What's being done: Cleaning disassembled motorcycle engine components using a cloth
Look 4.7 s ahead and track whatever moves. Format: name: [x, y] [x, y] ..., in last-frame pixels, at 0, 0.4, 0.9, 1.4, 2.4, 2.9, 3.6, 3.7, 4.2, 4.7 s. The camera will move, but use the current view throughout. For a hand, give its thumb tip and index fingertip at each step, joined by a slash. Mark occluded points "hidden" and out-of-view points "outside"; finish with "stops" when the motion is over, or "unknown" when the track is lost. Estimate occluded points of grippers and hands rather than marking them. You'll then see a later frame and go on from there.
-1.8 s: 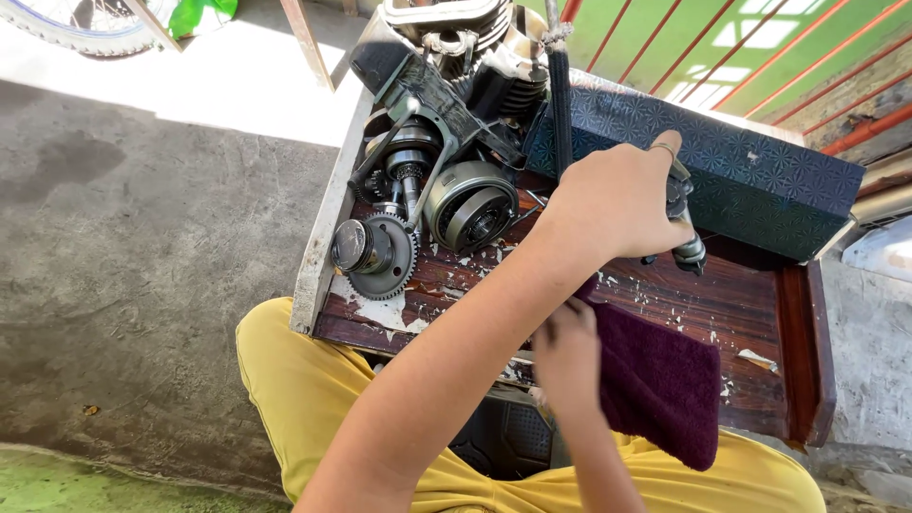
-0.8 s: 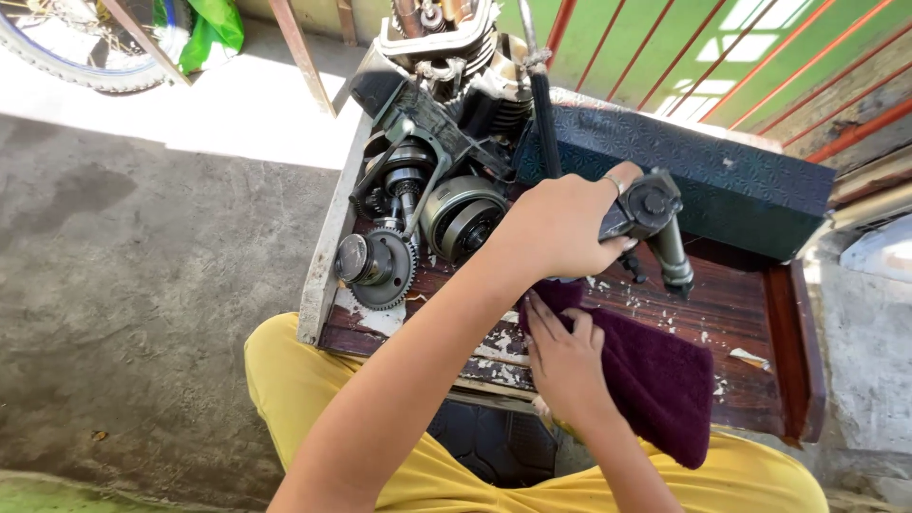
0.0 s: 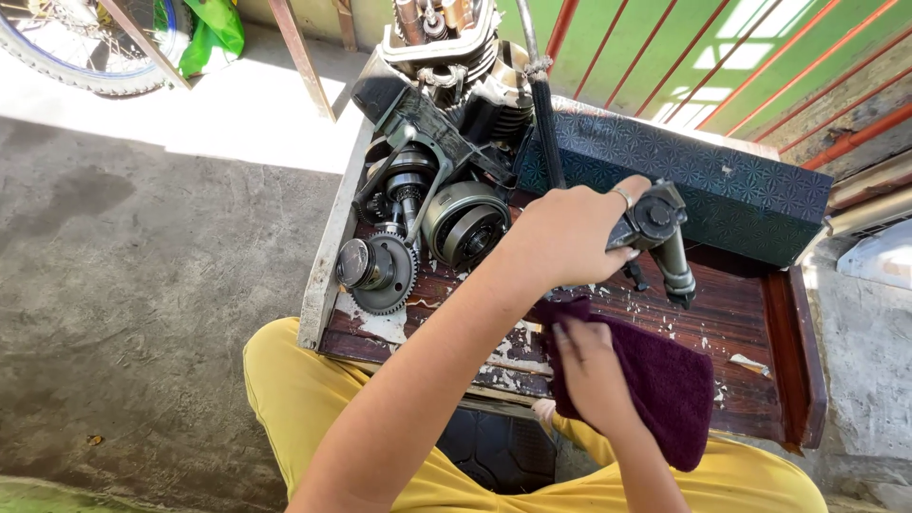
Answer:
left hand: [632, 251]/[635, 188] [628, 245]/[629, 183] [634, 256]/[628, 183] [657, 264]/[648, 187] [660, 256]/[655, 187] [645, 255]/[651, 183] [639, 252]/[644, 178] [640, 254]/[643, 180] [645, 251]/[641, 174] [640, 249]/[632, 176]
right hand: [568, 335]/[558, 317] [529, 323]/[530, 298] [569, 314]/[560, 301] [530, 328]/[535, 295] [551, 334]/[550, 302] [552, 347]/[545, 313] [545, 347]/[543, 315] [543, 341]/[540, 311] [542, 349]/[543, 320] [543, 344]/[542, 313]

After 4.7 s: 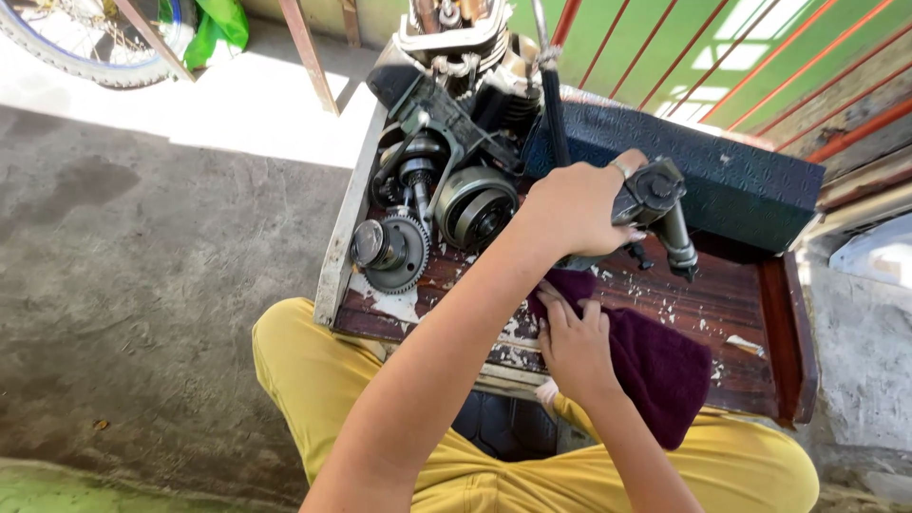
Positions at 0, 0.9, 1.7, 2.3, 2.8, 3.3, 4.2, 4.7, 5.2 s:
maroon cloth: [643, 361] [636, 356] [629, 365] [620, 370] [613, 369] [621, 362] [613, 361] stops
left hand: [639, 231]/[631, 163] [637, 232]/[629, 155] [631, 220]/[630, 161] [629, 222]/[620, 172] [639, 219]/[623, 161] [651, 219]/[636, 159] [638, 216]/[633, 157] stops
right hand: [544, 328]/[543, 298] [549, 301]/[558, 285] [533, 300]/[541, 299] [532, 319]/[539, 319] [542, 305]/[545, 300] [537, 297]/[545, 286] [553, 286]/[562, 280] [553, 289]/[562, 281] [553, 294]/[556, 284]

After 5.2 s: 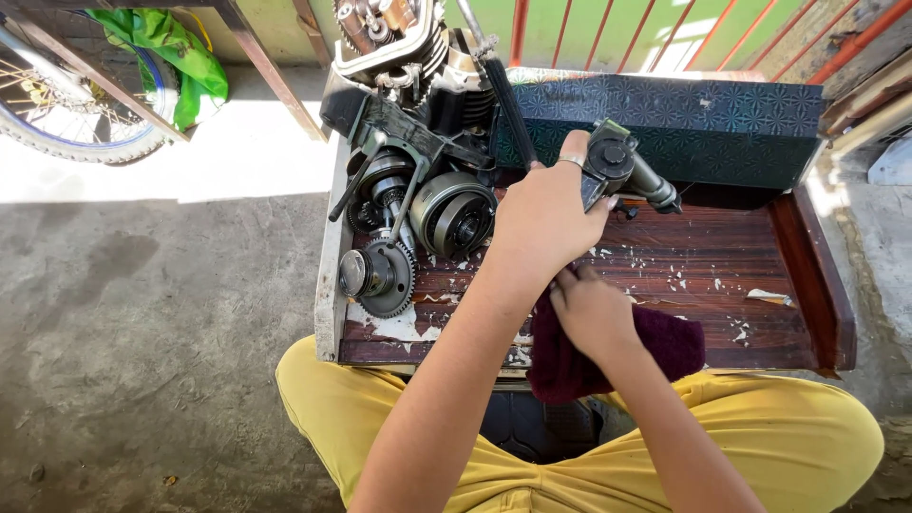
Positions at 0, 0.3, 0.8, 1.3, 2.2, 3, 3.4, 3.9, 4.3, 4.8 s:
maroon cloth: [627, 348] [631, 348] [613, 353] [605, 359] [605, 350] [599, 357] [598, 356] [603, 365] [585, 353] [586, 361]
left hand: [605, 201]/[589, 143] [609, 203]/[589, 146] [607, 199]/[585, 139] [598, 196]/[573, 172] [587, 200]/[568, 146] [585, 201]/[567, 150] [585, 202]/[566, 143] stops
right hand: [555, 293]/[558, 280] [558, 292]/[565, 273] [556, 314]/[542, 306] [551, 294]/[550, 294] [545, 298]/[555, 306] [543, 301]/[558, 313] [523, 301]/[534, 305] [528, 307]/[528, 304] [584, 305]/[572, 290] [552, 320]/[545, 306]

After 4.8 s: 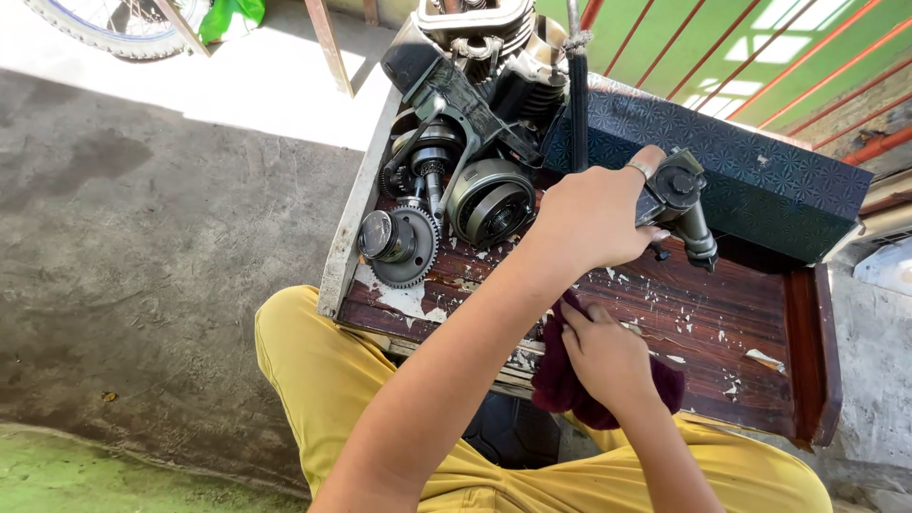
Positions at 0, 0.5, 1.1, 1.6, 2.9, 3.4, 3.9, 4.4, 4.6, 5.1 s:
grey metal engine cover with tube: [654, 208] [654, 210] [659, 213] [666, 211] [658, 225] [658, 234] [661, 216] [659, 227] [648, 206] [650, 199]
maroon cloth: [587, 379] [595, 380] [594, 378] [600, 380] [608, 381] [601, 381] [588, 371] [585, 383] [584, 375] [581, 374]
left hand: [658, 232]/[653, 162] [666, 235]/[662, 162] [664, 238]/[668, 168] [671, 232]/[667, 174] [676, 243]/[644, 172] [702, 252]/[647, 178] [700, 225]/[689, 169] [676, 225]/[691, 173] [661, 204]/[673, 151] [665, 196]/[672, 151]
right hand: [566, 331]/[559, 316] [577, 323]/[568, 304] [566, 319]/[553, 299] [539, 325]/[539, 318] [539, 321]/[545, 324] [551, 332]/[552, 342] [540, 321]/[552, 321] [558, 311]/[558, 312] [546, 326]/[547, 313] [539, 321]/[539, 319]

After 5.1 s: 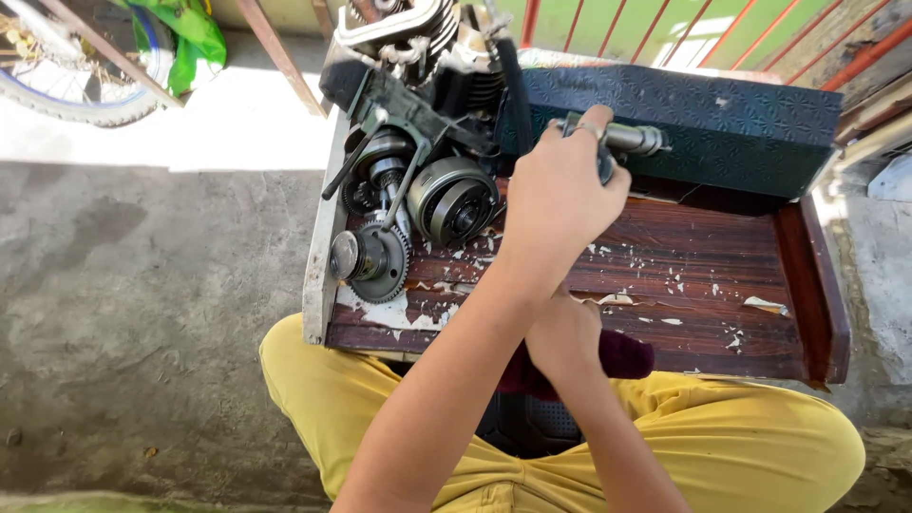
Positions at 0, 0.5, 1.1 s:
left hand: [608, 171]/[607, 122] [623, 171]/[626, 124] [622, 171]/[626, 127]
right hand: [532, 313]/[533, 311] [537, 300]/[538, 307] [544, 296]/[540, 287]

